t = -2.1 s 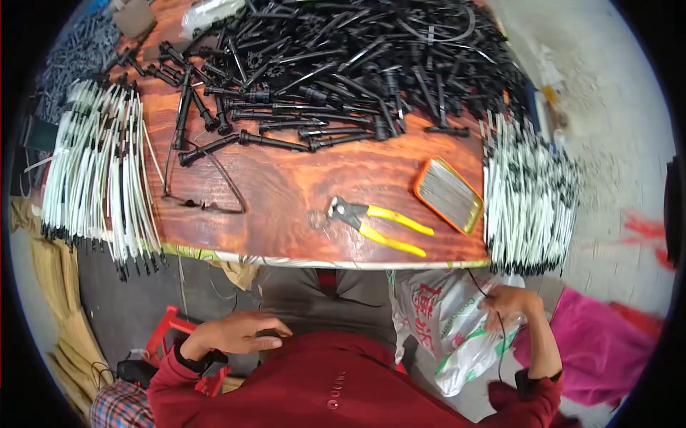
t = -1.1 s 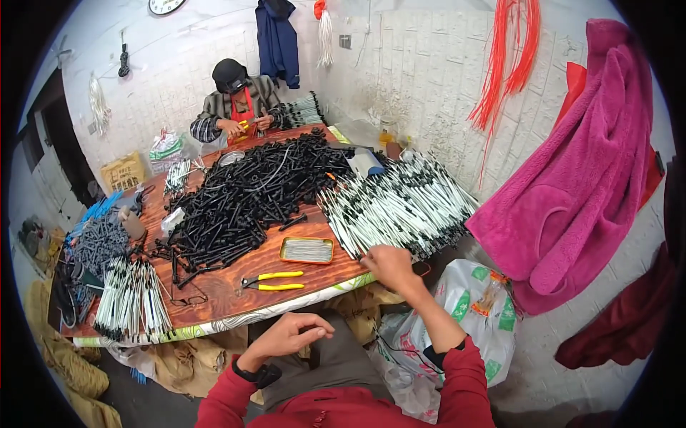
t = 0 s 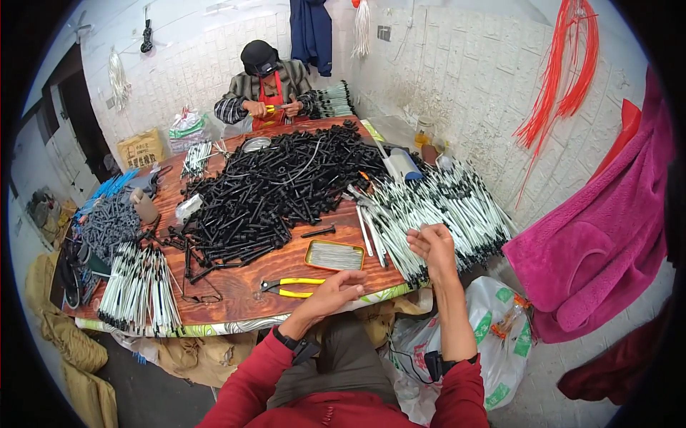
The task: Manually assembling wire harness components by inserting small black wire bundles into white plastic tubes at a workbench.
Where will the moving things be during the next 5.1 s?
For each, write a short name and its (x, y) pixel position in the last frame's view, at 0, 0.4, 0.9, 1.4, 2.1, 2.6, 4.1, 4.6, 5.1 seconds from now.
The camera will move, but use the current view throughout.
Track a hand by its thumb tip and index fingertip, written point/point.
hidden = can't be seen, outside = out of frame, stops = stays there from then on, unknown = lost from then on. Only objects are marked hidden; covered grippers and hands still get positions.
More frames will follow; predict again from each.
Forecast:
bundle of white rods with black tips: (388, 214) (374, 207) (295, 282) (305, 292) (310, 314) (309, 314) (291, 278) (273, 298) (289, 289)
white hinged rod with black tips: hidden hidden hidden hidden hidden (376, 237) (311, 272) (367, 249) (311, 274)
left hand: (361, 289)/(365, 276) (351, 259)/(353, 244) (261, 254)/(272, 246) (273, 258)/(278, 253) (299, 270)/(310, 267) (298, 273)/(306, 272) (281, 256)/(288, 244) (246, 255)/(251, 253) (268, 252)/(276, 243)
right hand: (422, 229)/(423, 231) (408, 255)/(407, 250) (334, 319)/(336, 312) (336, 328)/(337, 326) (400, 281)/(409, 279) (388, 268)/(392, 266) (346, 321)/(351, 317) (359, 347)/(362, 335) (336, 337)/(351, 334)

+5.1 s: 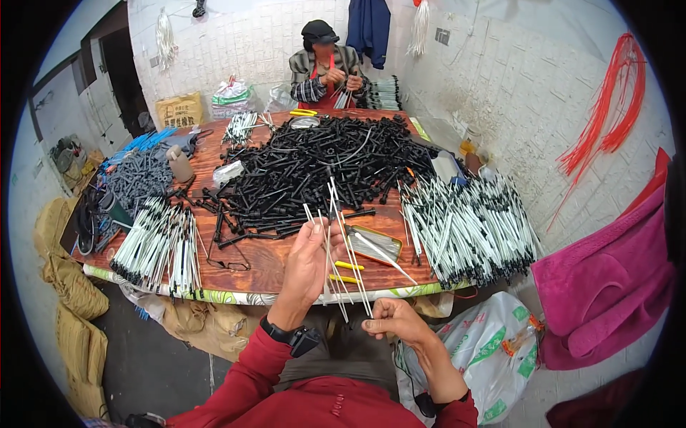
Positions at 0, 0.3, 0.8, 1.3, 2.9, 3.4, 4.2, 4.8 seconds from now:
bundle of white rods with black tips: (330, 267) (337, 265) (338, 276) (345, 276) (345, 299) (341, 299) (325, 261) (308, 267)
white hinged rod with black tips: (352, 257) (352, 261) (349, 278) hidden hidden hidden hidden hidden
white hinged rod with black tips: hidden hidden hidden hidden (473, 216) (422, 221) (357, 249) (330, 251)
left hand: (317, 227)/(326, 220) (327, 226)/(334, 216) (321, 228)/(332, 225) (321, 228)/(351, 236) (342, 257)/(352, 257) (335, 248)/(345, 247) (305, 224)/(312, 214) (287, 225)/(299, 216)
right hand: (364, 324)/(378, 323) (358, 329)/(372, 328) (350, 346)/(357, 345) (339, 307)/(353, 293) (451, 246)/(451, 251) (449, 280)/(442, 275) (373, 307)/(376, 303) (363, 311)/(366, 312)

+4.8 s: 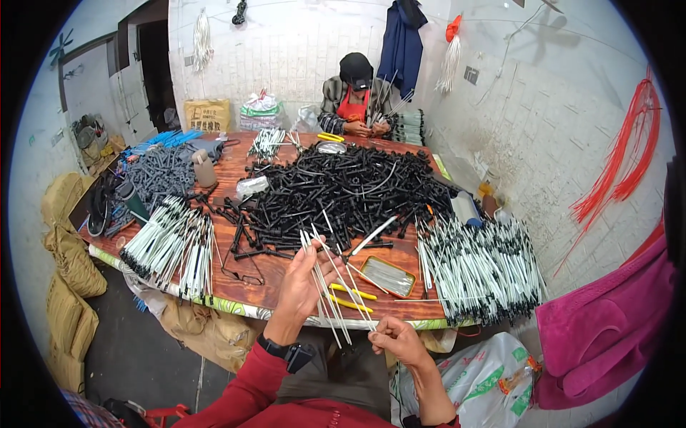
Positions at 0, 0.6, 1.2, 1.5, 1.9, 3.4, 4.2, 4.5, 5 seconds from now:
bundle of white rods with black tips: (325, 289) (318, 289) (316, 288) (310, 321) (340, 330) (364, 334) (343, 311) (347, 326) (345, 322)
white hinged rod with black tips: (348, 276) (340, 300) (340, 291) hidden hidden hidden hidden hidden hidden
white hinged rod with black tips: hidden hidden hidden hidden (491, 269) (416, 281) (360, 322) hidden hidden
left hand: (311, 246)/(323, 239) (310, 253)/(316, 244) (301, 254)/(310, 242) (289, 272)/(307, 279) (335, 286)/(344, 298) (356, 289)/(367, 295) (331, 282)/(342, 275) (346, 291)/(354, 291) (345, 283)/(354, 288)
right hand: (372, 337)/(374, 338) (356, 347)/(365, 349) (354, 354)/(359, 361) (351, 366)/(352, 370) (489, 295)/(492, 294) (425, 334)/(423, 330) (375, 363)/(371, 368) (369, 373)/(366, 381) (495, 284)/(498, 287)

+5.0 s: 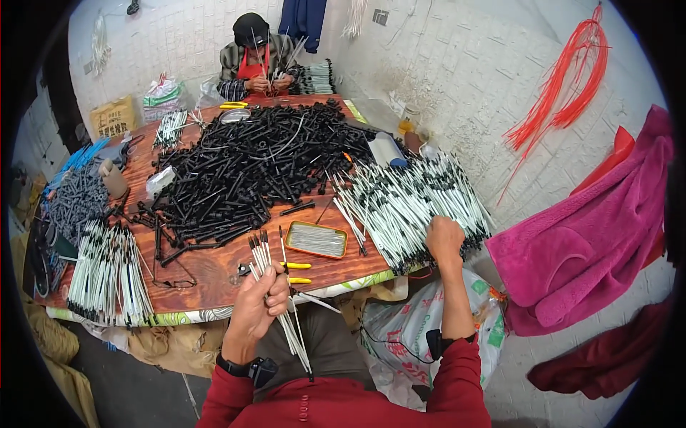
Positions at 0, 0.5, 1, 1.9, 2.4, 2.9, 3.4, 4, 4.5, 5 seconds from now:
bundle of white rods with black tips: (283, 308) (288, 315) (295, 318) (300, 312) (288, 283) (288, 286) (317, 295) (291, 306) (297, 311) (304, 315)
white hinged rod with black tips: hidden (425, 202) (415, 201) (339, 239) (302, 263) (306, 277) hidden hidden hidden hidden
left hand: (268, 267)/(279, 269) (274, 272)/(284, 275) (277, 271)/(287, 275) (285, 270)/(294, 269) (259, 254)/(270, 249) (268, 256)/(277, 245) (305, 263)/(314, 249) (278, 271)/(294, 269) (281, 272)/(294, 270) (289, 277)/(301, 275)
right hand: (433, 224)/(438, 227) (441, 223)/(443, 230) (427, 213)/(434, 218) (389, 286)/(386, 293) (349, 323)/(352, 327) (342, 339)/(345, 345) (351, 346)/(351, 349) (407, 260)/(415, 259) (424, 229)/(432, 232) (390, 232)/(400, 236)

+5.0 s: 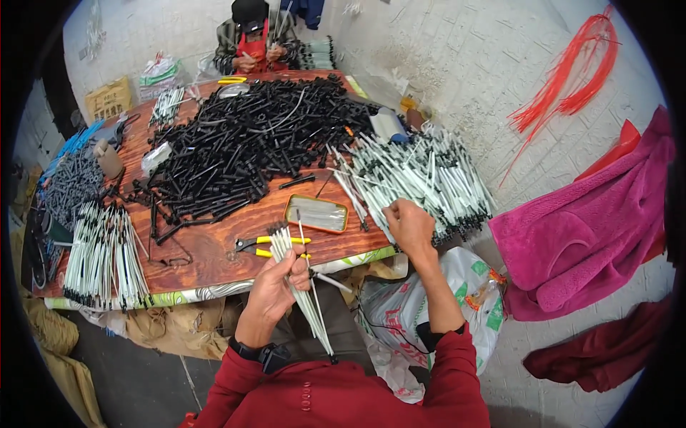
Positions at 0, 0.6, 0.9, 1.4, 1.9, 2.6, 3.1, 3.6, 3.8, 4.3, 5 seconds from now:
bundle of white rods with black tips: (302, 291) (297, 293) (299, 293) (300, 295) (300, 293) (302, 273) (288, 277) (286, 278) (287, 279) (288, 283) (281, 292)
white hinged rod with black tips: (370, 193) (400, 174) (400, 161) (389, 160) (397, 177) (348, 229) (323, 263) (317, 274) stops
left hand: (287, 252)/(299, 249) (281, 252)/(294, 252) (284, 251)/(296, 249) (284, 255)/(295, 253) (286, 252)/(298, 252) (272, 230)/(282, 224) (266, 236)/(275, 227) (262, 238)/(270, 215) (263, 237)/(272, 222) (257, 243)/(270, 234) (263, 252)/(277, 237)
right hand: (391, 207)/(401, 211) (437, 179)/(438, 186) (428, 182)/(428, 188) (411, 181)/(418, 182) (433, 182)/(435, 187) (400, 268)/(397, 245) (360, 297)/(363, 290) (343, 314)/(350, 307) (347, 314)/(353, 307) (367, 315)/(348, 322) (347, 333)/(352, 327)

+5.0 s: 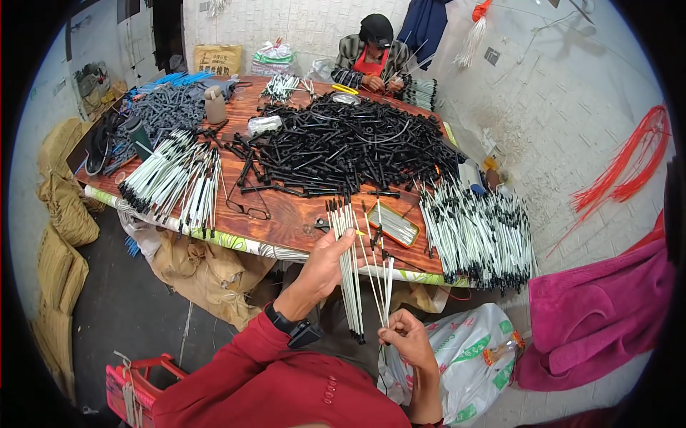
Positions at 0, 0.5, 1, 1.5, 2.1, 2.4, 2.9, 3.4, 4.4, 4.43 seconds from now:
bundle of white rods with black tips: (347, 270) (362, 282) (349, 306) (316, 270) (311, 265) (307, 269) (257, 277) (260, 281) (300, 293) (301, 297)
yellow-handled pliers: (341, 229) (341, 229) (341, 229) (346, 237) (349, 225) (343, 218) (357, 231) stops
black plastic tube piece: hidden hidden hidden hidden hidden hidden (248, 191) (280, 191) hidden hidden
left hand: (349, 229)/(363, 224) (365, 260)/(380, 260) (358, 289)/(373, 292) (324, 251)/(334, 251) (321, 242)/(331, 241) (312, 253)/(326, 249) (259, 269)/(273, 268) (261, 264)/(272, 265) (304, 271)/(309, 272) (307, 272)/(312, 274)
right hand: (381, 331)/(388, 328) (372, 351)/(376, 349) (338, 339)/(339, 316) (371, 263)/(373, 250) (354, 241)/(364, 227) (348, 226)/(351, 215) (267, 198)/(265, 194) (280, 193)/(287, 189) (311, 201)/(318, 201) (320, 206)/(326, 206)

